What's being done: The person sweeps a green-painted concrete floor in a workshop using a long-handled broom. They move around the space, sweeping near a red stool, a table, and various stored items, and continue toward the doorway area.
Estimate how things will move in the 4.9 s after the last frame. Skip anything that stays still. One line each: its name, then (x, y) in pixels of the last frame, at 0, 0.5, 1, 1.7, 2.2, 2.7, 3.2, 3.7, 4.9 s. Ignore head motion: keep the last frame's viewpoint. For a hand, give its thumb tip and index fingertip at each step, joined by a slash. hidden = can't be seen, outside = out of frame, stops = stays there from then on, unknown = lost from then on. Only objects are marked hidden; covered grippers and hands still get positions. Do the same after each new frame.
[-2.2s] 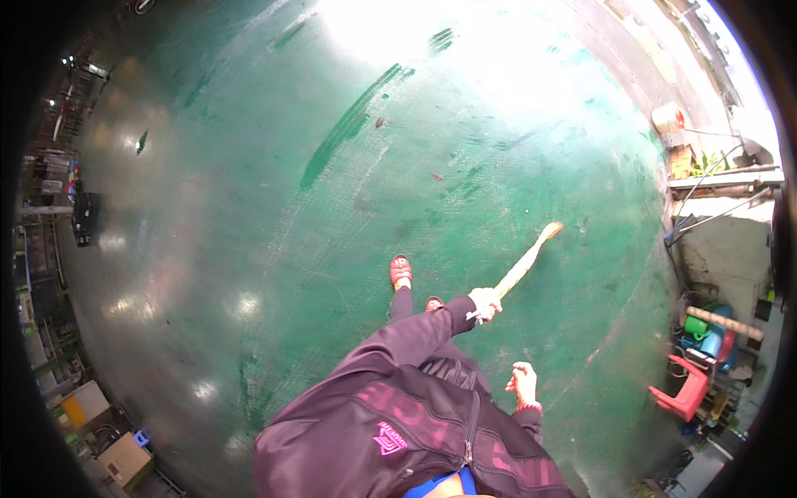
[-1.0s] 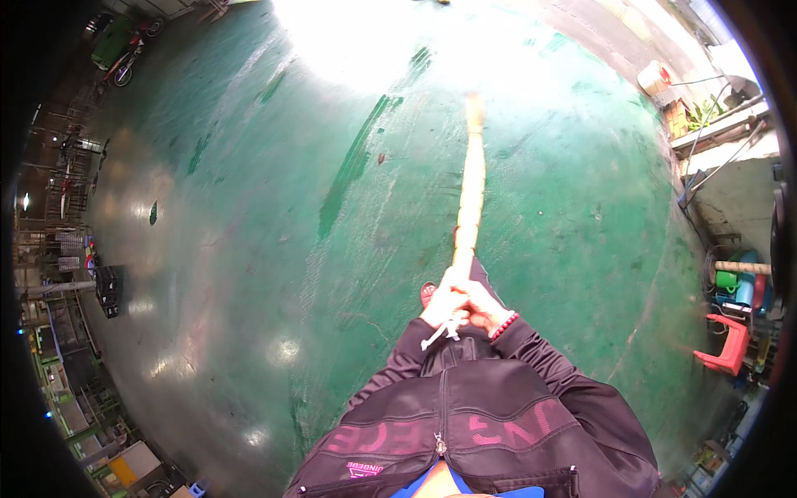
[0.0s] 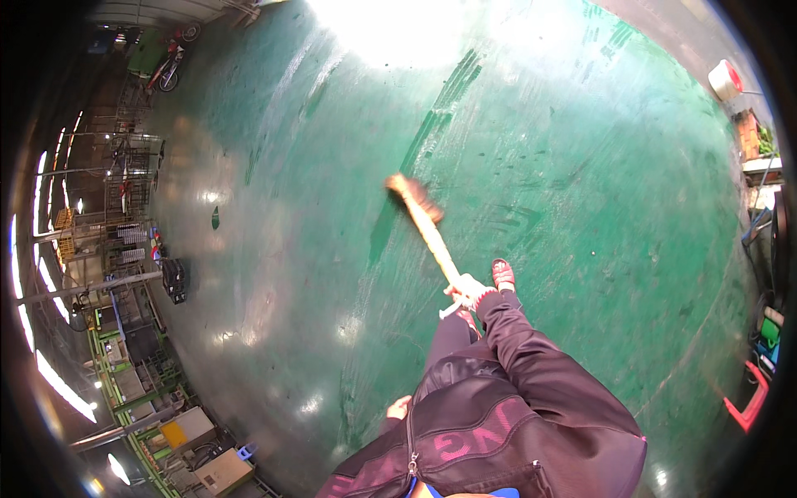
long-handled straw broom: (427, 230) (527, 155) (516, 144) (350, 159) (598, 111) (531, 74) (412, 34) (593, 40) outside
left hand: (405, 402)/(407, 395) (391, 346)/(393, 336) (358, 378)/(362, 370) (352, 310)/(353, 300) (361, 257)/(363, 248) (365, 225)/(367, 217) (368, 168)/(371, 162) (378, 106)/(383, 102) (400, 68)/(404, 66)
right hand: (452, 294)/(456, 294) (539, 260)/(546, 258) (503, 200)/(509, 200) (393, 213)/(403, 215) (580, 160)/(577, 161) (524, 130)/(535, 130) (452, 75)/(459, 76) (576, 84)/(580, 85) outside

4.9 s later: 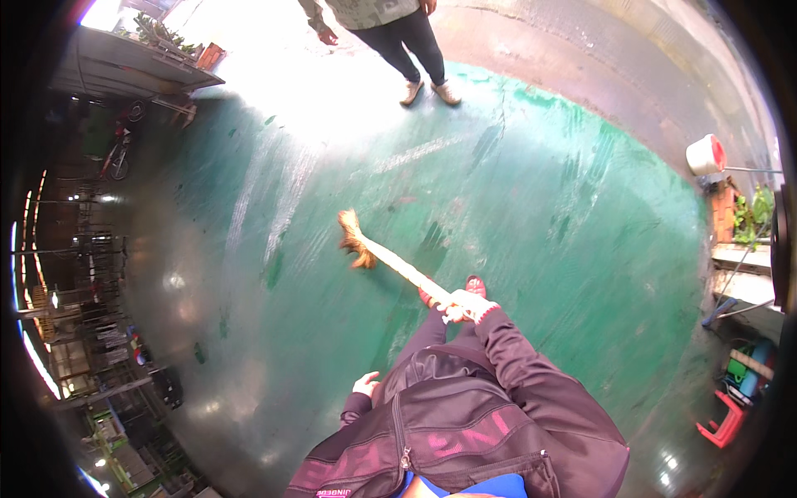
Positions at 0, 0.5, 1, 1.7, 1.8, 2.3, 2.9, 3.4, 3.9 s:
long-handled straw broom: (391, 259) (562, 169) (556, 119) (428, 153) (466, 144) (437, 160) (278, 205) (309, 208) (252, 193)
left hand: (374, 382)/(376, 371) (358, 333)/(359, 322) (390, 302)/(392, 292) (380, 285)/(383, 275) (380, 291)/(383, 279) (354, 317)/(354, 308) (333, 333)/(331, 325) (346, 335)/(345, 328) (352, 310)/(347, 302)
right hand: (444, 309)/(448, 310) (565, 250)/(570, 251) (557, 166)/(556, 169) (506, 225)/(511, 221) (535, 229)/(538, 223) (468, 210)/(474, 210) (329, 222)/(333, 217) (352, 224)/(357, 226) (298, 189)/(303, 184)

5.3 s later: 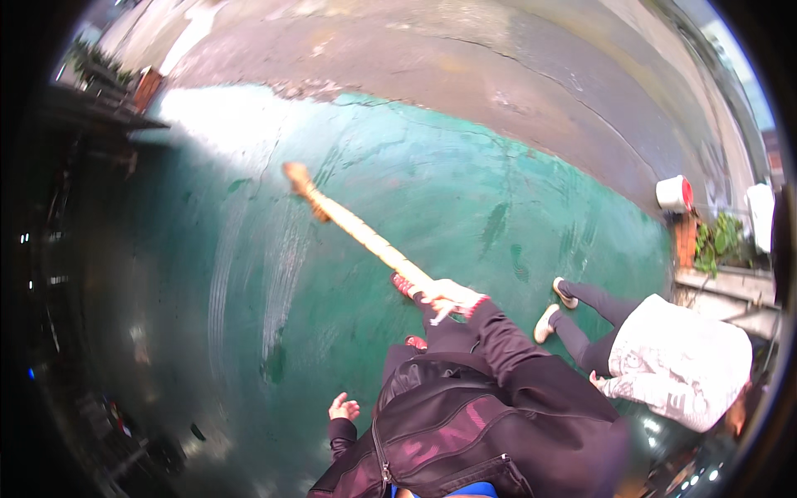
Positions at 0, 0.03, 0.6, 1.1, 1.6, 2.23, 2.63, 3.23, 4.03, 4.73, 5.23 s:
long-handled straw broom: (356, 228) (373, 216) (549, 190) (333, 209) (243, 277) (356, 118) (260, 152) (169, 258) (230, 110) (140, 220) (168, 108)
left hand: (348, 403)/(344, 392) (350, 402)/(347, 392) (328, 399)/(325, 388) (357, 440)/(353, 430) (322, 413)/(318, 404) (279, 383)/(278, 375) (303, 394)/(302, 389) (281, 365)/(279, 359) (209, 343)/(211, 340) (172, 306)/(176, 303) (170, 287)/(174, 283)
right hand: (425, 299)/(431, 296) (445, 299)/(451, 295) (534, 214)/(534, 217) (375, 266)/(380, 259) (312, 294)/(315, 292) (360, 135)/(357, 140) (284, 195)/(287, 194) (203, 246)/(205, 248) (234, 118)/(233, 123) (157, 223)/(157, 226) (182, 132)/(184, 131)

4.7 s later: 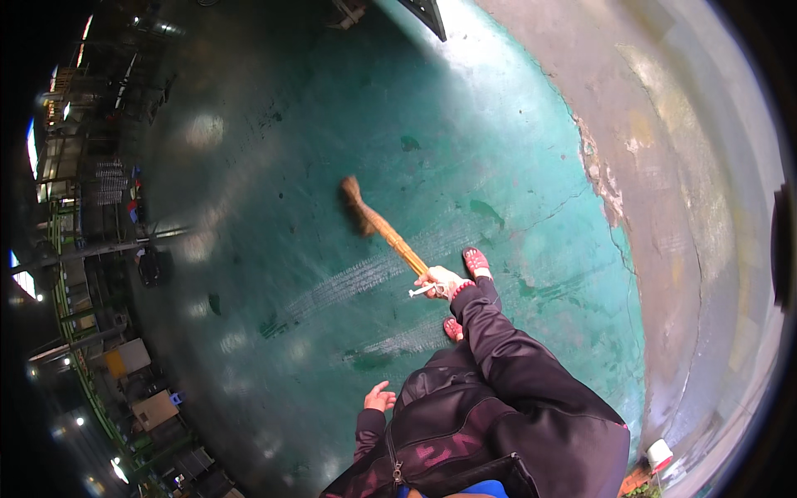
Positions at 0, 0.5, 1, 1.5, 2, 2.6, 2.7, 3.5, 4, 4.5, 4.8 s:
long-handled straw broom: (384, 228) (557, 148) (522, 130) (373, 148) (537, 95) (441, 49) (403, 56) (490, 46) (473, 40) (324, 52) (361, 42)
left hand: (386, 394)/(385, 382) (391, 367)/(392, 355) (383, 410)/(379, 400) (373, 343)/(370, 332) (330, 272)/(333, 264) (325, 238)/(326, 233) (324, 229)/(325, 223) (339, 212)/(342, 207) (323, 242)/(327, 230) (309, 214)/(311, 205) (269, 184)/(271, 178)
right hand: (421, 280)/(417, 283) (563, 247)/(564, 247) (519, 184)/(517, 186) (435, 202)/(442, 200) (540, 147)/(539, 151) (442, 94)/(450, 94) (414, 105)/(422, 104) (513, 109)/(517, 109) (462, 76)/(467, 79) (355, 73)/(360, 72) (385, 86)/(392, 86)

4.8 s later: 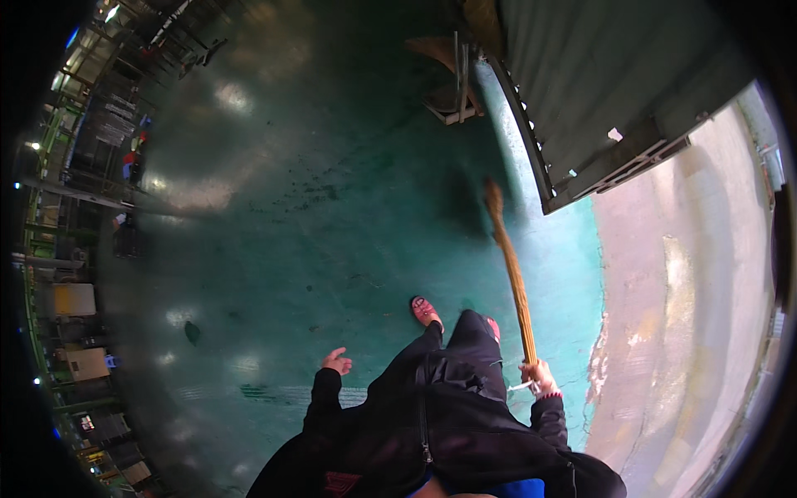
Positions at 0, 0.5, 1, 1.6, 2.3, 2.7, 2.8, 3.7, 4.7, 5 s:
long-handled straw broom: (512, 266) (548, 249) (432, 166) (352, 186) (335, 265) (296, 295) (316, 295) (316, 404) (267, 331) (231, 347)
left hand: (344, 361)/(344, 349) (357, 372)/(361, 364) (363, 360)/(362, 353) (427, 218)/(422, 222) (361, 285)/(364, 286) (338, 314)/(333, 311) (362, 319)/(354, 317) (365, 402)/(358, 406) (288, 321)/(289, 320) (246, 337)/(250, 339)
right hand: (522, 367)/(525, 364) (523, 260)/(524, 262) (428, 224)/(440, 224) (414, 226)/(411, 227) (533, 221)/(535, 219) (471, 213)/(466, 212) (460, 225)/(455, 224) (403, 234)/(401, 233) (327, 196)/(329, 196) (291, 206)/(293, 208)

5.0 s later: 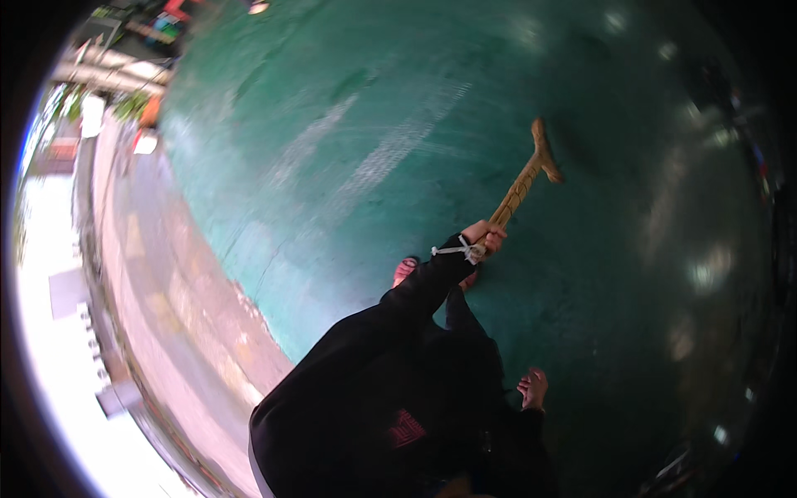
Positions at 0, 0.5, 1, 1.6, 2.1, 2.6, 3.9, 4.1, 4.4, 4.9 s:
long-handled straw broom: (517, 192) (315, 249) (389, 176) (398, 107) (277, 180) (411, 74) (304, 91) (358, 35) outside (290, 76)
left hand: (502, 233)/(497, 230) (346, 291)/(345, 288) (409, 234)/(408, 237) (382, 150)/(374, 153) (306, 192)/(306, 192) (447, 114)/(427, 114) (332, 99)/(342, 101) (381, 50)/(374, 59) (377, 5)/(379, 4) (339, 79)/(322, 90)
right hand: (531, 374)/(531, 369) (543, 323)/(543, 320) (536, 289)/(537, 288) (535, 224)/(535, 222) (542, 90)/(538, 88) (581, 154)/(579, 153) (489, 41)/(488, 43) (466, 36)/(466, 39) (486, 42)/(485, 45) outside

